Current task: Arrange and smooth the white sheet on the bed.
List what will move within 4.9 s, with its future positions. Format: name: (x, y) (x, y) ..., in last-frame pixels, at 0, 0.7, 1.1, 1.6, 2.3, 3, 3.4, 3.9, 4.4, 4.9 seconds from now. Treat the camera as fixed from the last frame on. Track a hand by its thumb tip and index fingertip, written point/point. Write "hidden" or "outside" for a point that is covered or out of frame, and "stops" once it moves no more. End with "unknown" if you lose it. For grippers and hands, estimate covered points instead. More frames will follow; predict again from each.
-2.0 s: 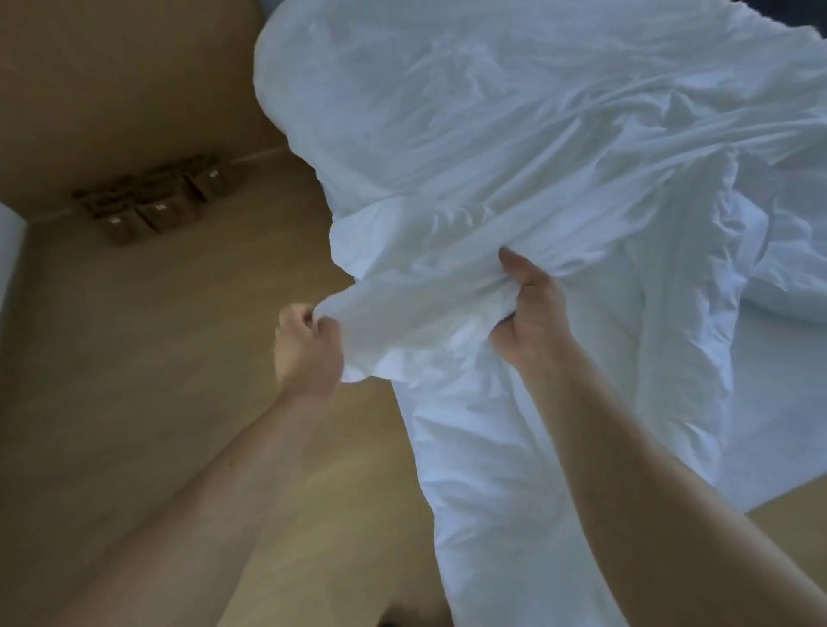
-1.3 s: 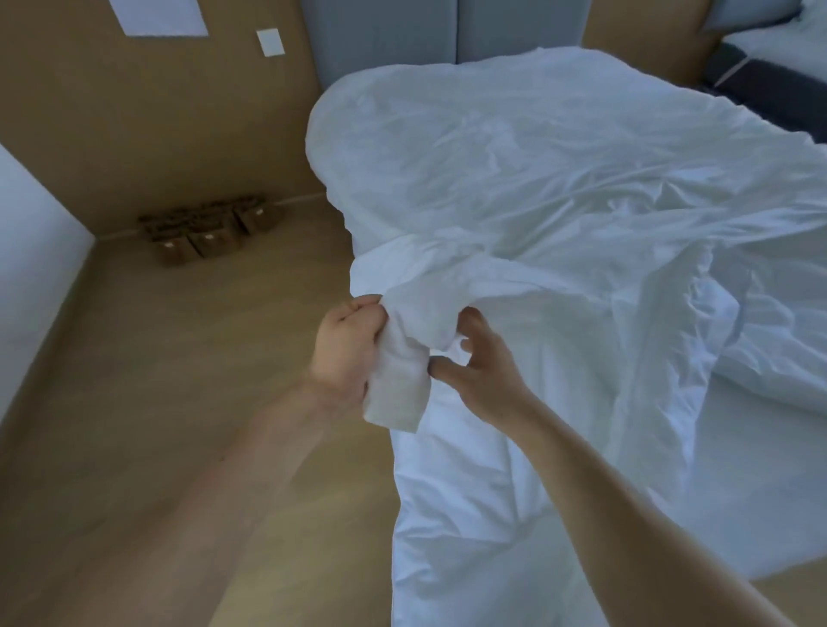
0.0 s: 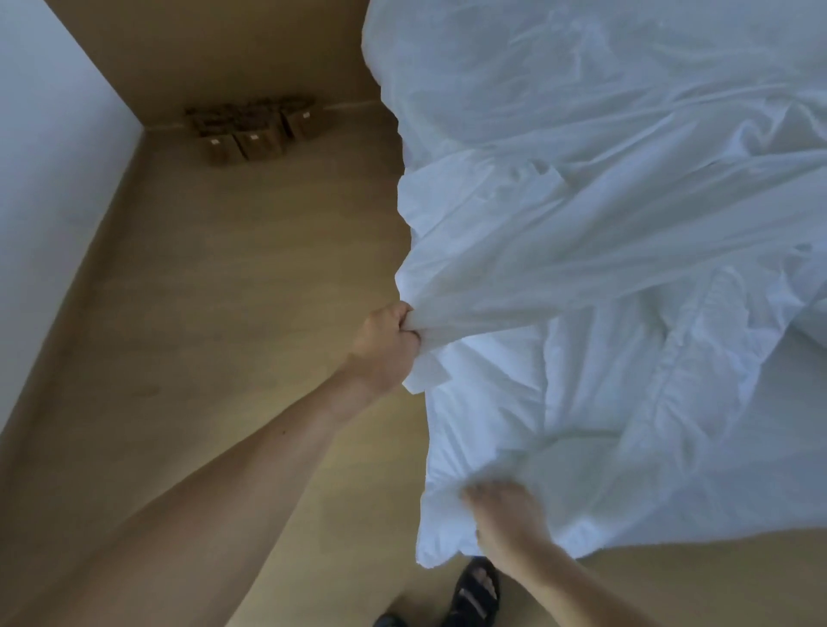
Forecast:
white duvet with sheet cover: (594, 220) outside outside outside outside outside outside outside outside outside
left hand: (404, 337)/(414, 338) (559, 42)/(533, 44) outside outside outside outside outside outside outside outside
right hand: (479, 541)/(466, 503) (710, 136)/(718, 61) (673, 28)/outside outside outside outside outside outside outside outside

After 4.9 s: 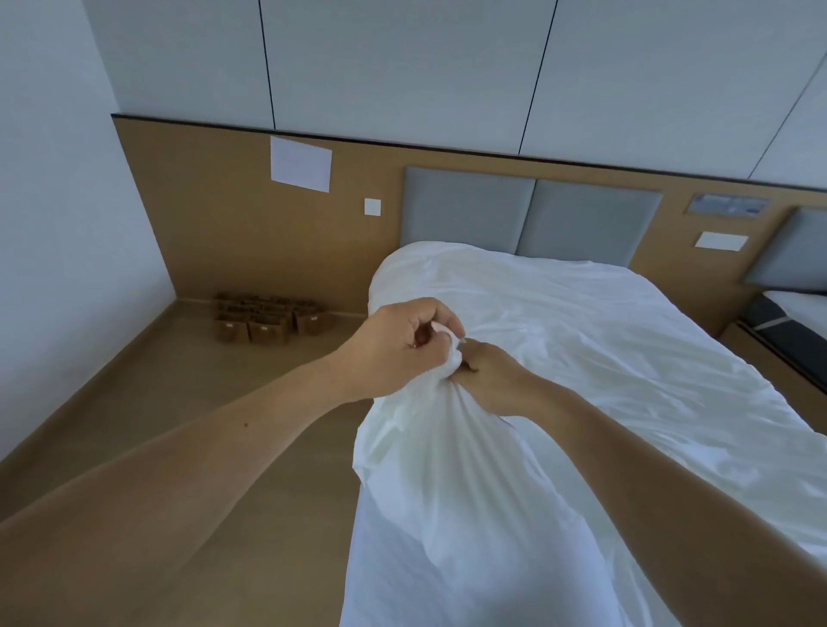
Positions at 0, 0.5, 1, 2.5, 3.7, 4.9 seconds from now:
white duvet with sheet cover: (562, 375) (562, 375) (570, 385) (570, 391) (599, 394) (742, 477)
left hand: (445, 337)/(457, 340) (439, 341)/(420, 347) (468, 301)/(459, 317) (447, 364)/(456, 338) (483, 265)/(463, 267) (621, 313)/(597, 318)
right hand: (450, 361)/(436, 371) (470, 338)/(456, 344) (478, 342)/(475, 360) (465, 356)/(448, 347) (590, 323)/(629, 240) (690, 379)/(716, 366)

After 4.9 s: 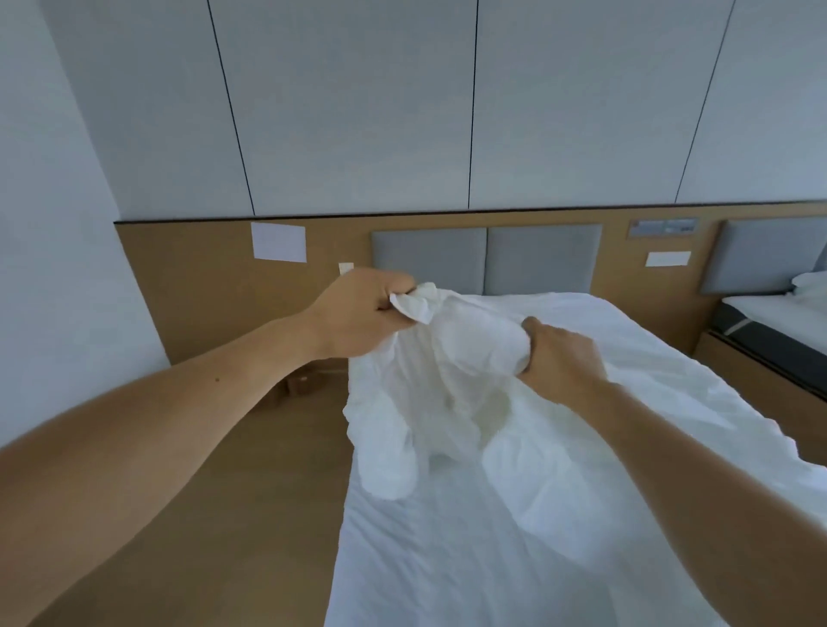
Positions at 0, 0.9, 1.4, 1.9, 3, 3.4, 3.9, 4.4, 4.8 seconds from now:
white duvet with sheet cover: (530, 414) (616, 610) (692, 490) (599, 431) (614, 537) (620, 611) outside outside outside
left hand: (414, 310)/(381, 311) (385, 511)/(329, 550) (440, 409)/(416, 429) (370, 437)/(351, 458) outside outside outside outside outside
right hand: (519, 358)/(533, 345) (509, 537)/(540, 445) (604, 608)/(609, 571) (582, 482)/(585, 453) outside outside outside outside outside

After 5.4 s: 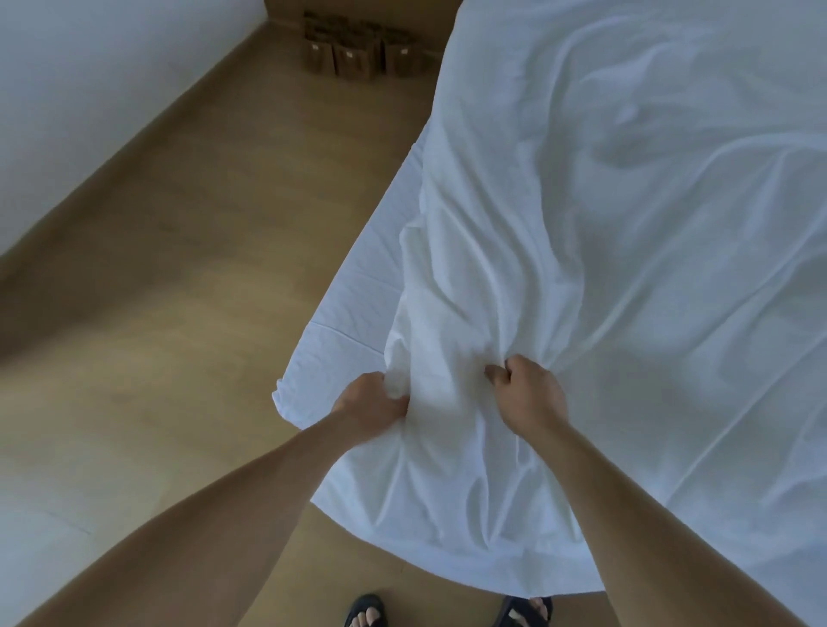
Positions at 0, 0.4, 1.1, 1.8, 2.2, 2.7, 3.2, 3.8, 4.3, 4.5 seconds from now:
white duvet with sheet cover: (607, 284) (636, 272) (630, 268) (631, 245) (668, 256) (648, 219) (636, 259) (591, 202) stops
left hand: (407, 398)/(395, 408) (384, 371)/(375, 382) (402, 375)/(417, 382) (410, 421)/(396, 422) (544, 344)/(511, 366) (385, 261)/(365, 273) (426, 325)/(433, 267) outside outside outside
right hand: (489, 362)/(500, 383) (589, 392)/(606, 425) (525, 390)/(540, 370) (545, 354)/(565, 400) (578, 363)/(591, 403) (538, 333)/(540, 351) (540, 408)/(565, 379) outside outside outside

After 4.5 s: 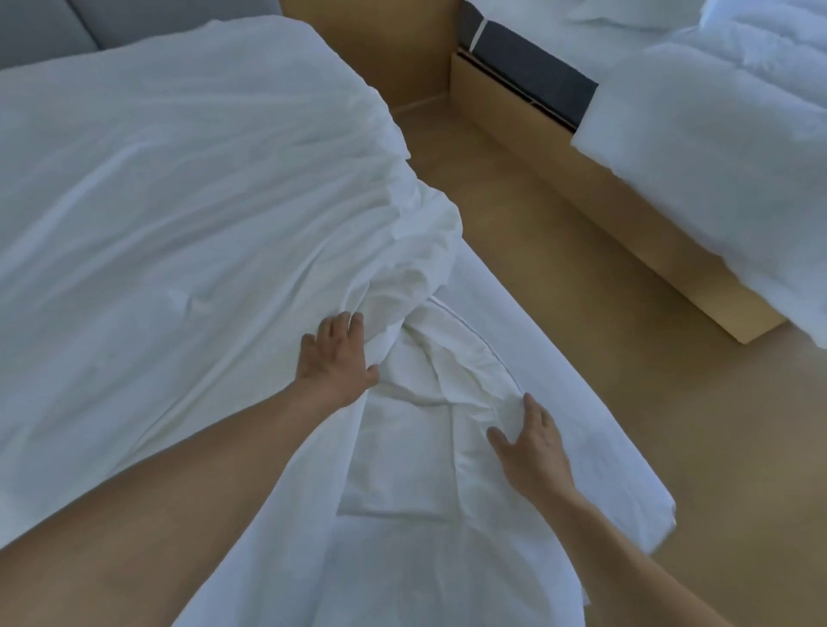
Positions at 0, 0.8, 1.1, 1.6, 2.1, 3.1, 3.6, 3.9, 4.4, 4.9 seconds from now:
white duvet with sheet cover: (246, 271) (327, 225) (290, 245) (283, 343) (311, 289) (292, 436) (294, 446) (308, 469) (412, 590) (364, 603)
left hand: (378, 362)/(352, 311) (522, 259)/(496, 298) (443, 290)/(442, 300) (549, 487)/(496, 470) (366, 358)/(374, 374) (562, 497)/(532, 526) (529, 590)/(489, 496) outside outside outside
right hand: (494, 424)/(533, 392) (459, 292)/(449, 276) (459, 283)/(436, 282) (439, 313)/(421, 308) (507, 329)/(504, 342) (576, 419)/(600, 447) (692, 622)/(704, 625) (622, 596)/(560, 531) outside outside

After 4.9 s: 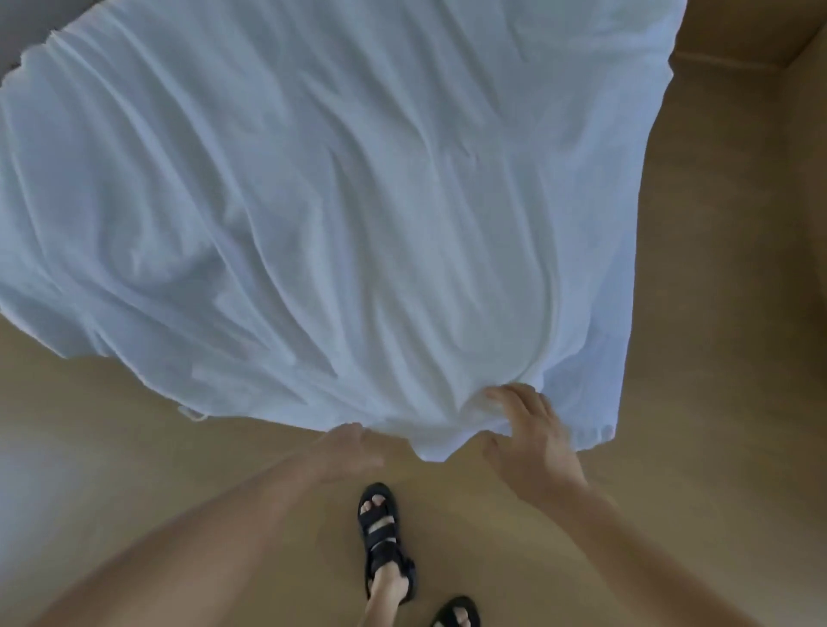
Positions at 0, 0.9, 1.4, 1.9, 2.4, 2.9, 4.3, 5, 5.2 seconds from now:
white duvet with sheet cover: (362, 207) outside outside outside outside outside outside outside outside
left hand: (385, 461)/(365, 464) (481, 13)/(494, 12) outside (467, 57)/(475, 70) outside outside outside outside outside
right hand: (491, 437)/(483, 392) (494, 123)/(546, 45) outside outside outside outside outside outside outside

